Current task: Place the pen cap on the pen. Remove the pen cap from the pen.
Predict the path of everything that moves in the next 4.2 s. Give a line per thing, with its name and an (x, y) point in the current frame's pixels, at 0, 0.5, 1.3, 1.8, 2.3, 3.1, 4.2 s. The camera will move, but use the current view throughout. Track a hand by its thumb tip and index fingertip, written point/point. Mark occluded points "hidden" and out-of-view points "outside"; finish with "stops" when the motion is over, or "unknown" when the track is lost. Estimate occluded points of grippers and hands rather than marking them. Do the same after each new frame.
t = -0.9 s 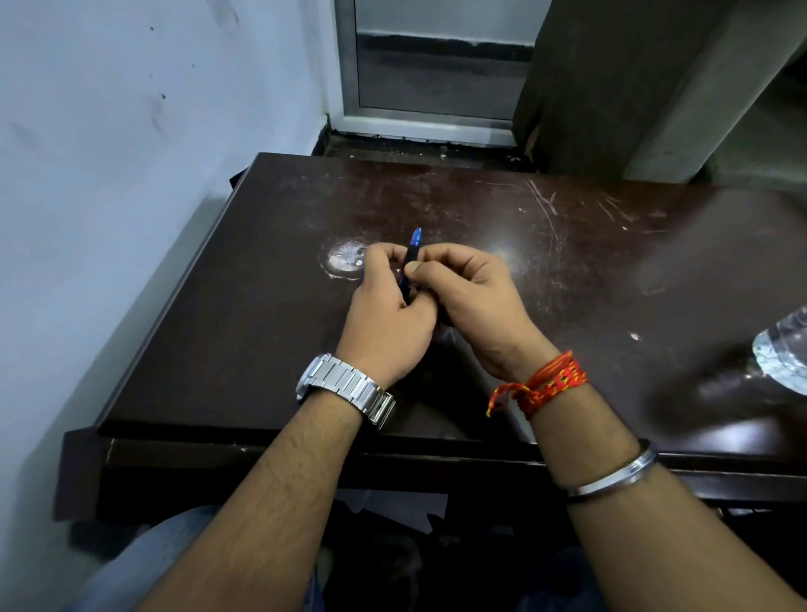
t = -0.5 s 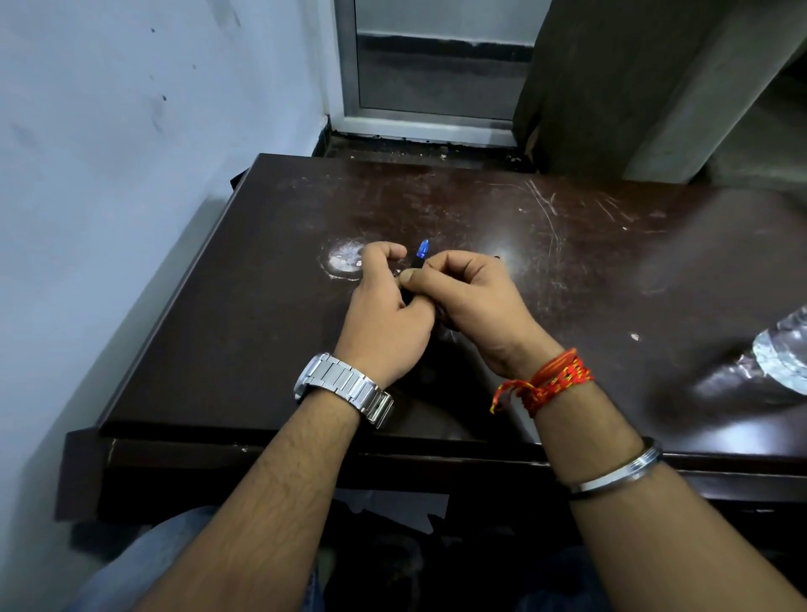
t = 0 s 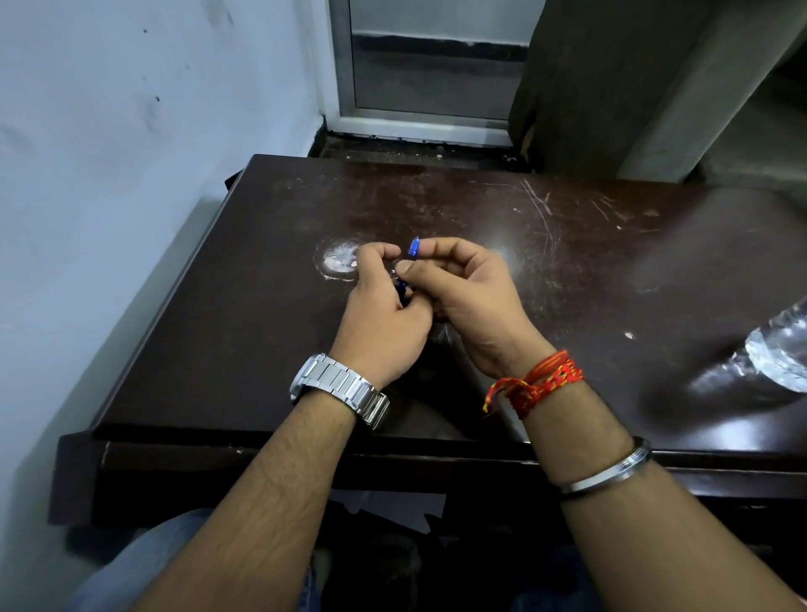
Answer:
black pen with blue tip: (403, 280) (408, 282) (402, 281) (403, 279) (374, 271) (408, 289) (398, 294)
black pen cap with blue clip: hidden hidden hidden hidden (425, 306) (437, 226) (408, 257)
left hand: (420, 287)/(403, 254) (421, 287)/(405, 252) (421, 285)/(403, 250) (421, 282)/(403, 250) (391, 273)/(375, 250) (421, 296)/(415, 276) (405, 293)/(384, 253)
right hand: (398, 268)/(415, 252) (394, 272)/(416, 258) (396, 269)/(404, 257) (399, 266)/(403, 259) (428, 244)/(430, 267) (443, 229)/(425, 236) (385, 275)/(396, 227)

